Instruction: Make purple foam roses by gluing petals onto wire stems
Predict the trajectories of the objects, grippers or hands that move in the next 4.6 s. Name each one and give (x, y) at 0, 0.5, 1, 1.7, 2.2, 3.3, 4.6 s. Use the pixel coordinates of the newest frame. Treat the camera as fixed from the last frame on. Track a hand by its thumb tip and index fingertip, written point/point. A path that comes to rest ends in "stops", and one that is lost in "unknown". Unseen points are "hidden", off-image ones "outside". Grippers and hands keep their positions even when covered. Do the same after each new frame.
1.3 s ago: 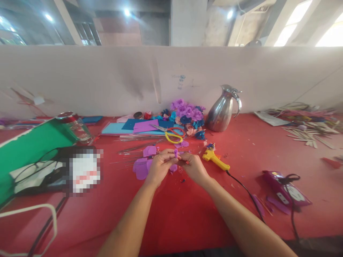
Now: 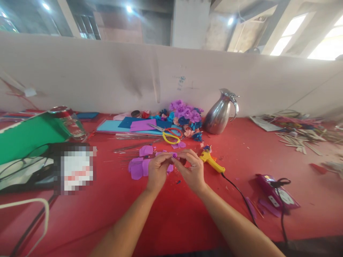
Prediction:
purple foam rosebud on wire stem: (175, 155) (168, 150) (165, 148) (168, 148) (135, 137) (136, 141) (168, 156)
purple foam petal: hidden hidden hidden hidden hidden (154, 160) (181, 173)
left hand: (173, 158)/(177, 157) (172, 156)/(174, 156) (171, 155)/(171, 153) (172, 156)/(173, 155) (142, 143)/(143, 146) (142, 148)/(140, 151) (180, 166)/(177, 166)
right hand: (174, 158)/(173, 159) (173, 157)/(175, 154) (170, 162)/(169, 157) (172, 161)/(170, 161) (175, 159)/(173, 160) (157, 160)/(154, 161) (212, 165)/(211, 158)

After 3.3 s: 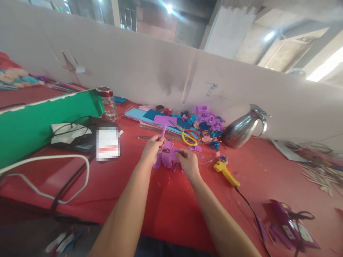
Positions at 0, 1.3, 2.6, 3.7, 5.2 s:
purple foam rosebud on wire stem: (163, 131) (188, 153) (198, 163) (199, 163) (196, 159)
yellow hot glue gun: (226, 173) (222, 166) (223, 185) (225, 184) (229, 169)
purple foam petal: (174, 153) (200, 172) stops
left hand: (167, 139)/(165, 142) (199, 166)/(195, 165) (193, 173)/(194, 171) (194, 174)/(194, 172) (196, 171)/(195, 167)
right hand: (178, 154)/(174, 154) (226, 174)/(226, 167) (216, 191)/(217, 196) (218, 190)/(220, 194) (226, 176)/(231, 175)

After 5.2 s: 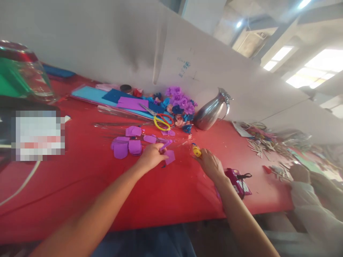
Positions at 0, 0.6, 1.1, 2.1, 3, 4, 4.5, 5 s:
purple foam rosebud on wire stem: (167, 145) (155, 130) (161, 128) (167, 137) stops
yellow hot glue gun: (197, 151) (203, 154) stops
purple foam petal: (170, 157) (173, 133) (178, 131) (178, 133) (179, 133) (169, 134) (166, 134) (167, 135)
left hand: (167, 157)/(166, 154) (166, 143)/(159, 139) (161, 135)/(163, 139) (169, 145)/(166, 142) (168, 143)/(165, 140) stops
right hand: (195, 157)/(199, 156) (175, 132)/(171, 135) (181, 130)/(177, 135) (178, 131)/(171, 135) (175, 132)/(169, 137) (173, 135)/(167, 139) (169, 143)/(164, 137) (165, 143)/(162, 141)

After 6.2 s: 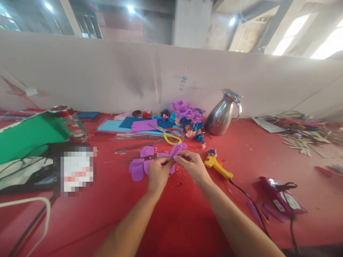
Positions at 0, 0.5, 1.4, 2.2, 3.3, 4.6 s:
right hand: (174, 157)/(172, 157) (175, 155)/(172, 159) (179, 154)/(178, 157) (175, 158)/(177, 156) (174, 161)/(172, 157) (177, 159)/(179, 159)

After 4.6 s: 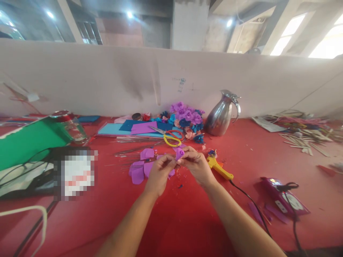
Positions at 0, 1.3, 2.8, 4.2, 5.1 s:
purple foam rosebud on wire stem: (179, 153) (173, 148) (136, 138) (149, 152) (148, 152)
purple foam petal: (179, 153) (174, 146) hidden hidden hidden
purple foam petal: hidden hidden (153, 159) (162, 158) (161, 156)
left hand: (178, 160)/(176, 164) (171, 156)/(170, 157) (140, 149)/(140, 146) (162, 156)/(161, 156) (160, 155)/(160, 157)
right hand: (177, 161)/(179, 161) (181, 153)/(179, 153) (157, 159)/(160, 160) (163, 160)/(161, 162) (164, 160)/(163, 162)

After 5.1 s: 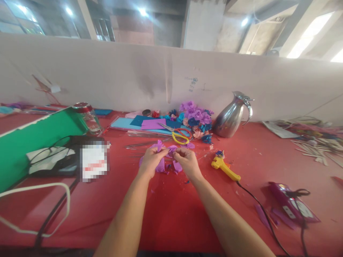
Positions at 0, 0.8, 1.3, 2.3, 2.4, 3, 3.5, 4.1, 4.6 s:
purple foam rosebud on wire stem: (159, 146) (158, 146) (156, 145) (134, 149) (139, 146) (142, 147) (145, 157) (143, 155) (155, 145)
purple foam petal: (171, 151) (171, 151) (170, 149) (170, 152) (171, 152) (168, 151) (168, 152) (148, 149) (164, 149)
left hand: (171, 149)/(170, 151) (171, 151)/(171, 153) (168, 148)/(167, 148) (141, 153)/(141, 151) (148, 151)/(149, 151) (150, 153)/(150, 154) (147, 161)/(148, 158) (146, 161)/(147, 157) (168, 153)/(167, 152)
right hand: (174, 154)/(172, 157) (173, 153)/(172, 155) (177, 152)/(177, 152) (173, 155)/(174, 153) (175, 154)/(175, 152) (168, 159)/(166, 157) (168, 154)/(164, 153) (157, 146)/(155, 146) (167, 153)/(167, 155)

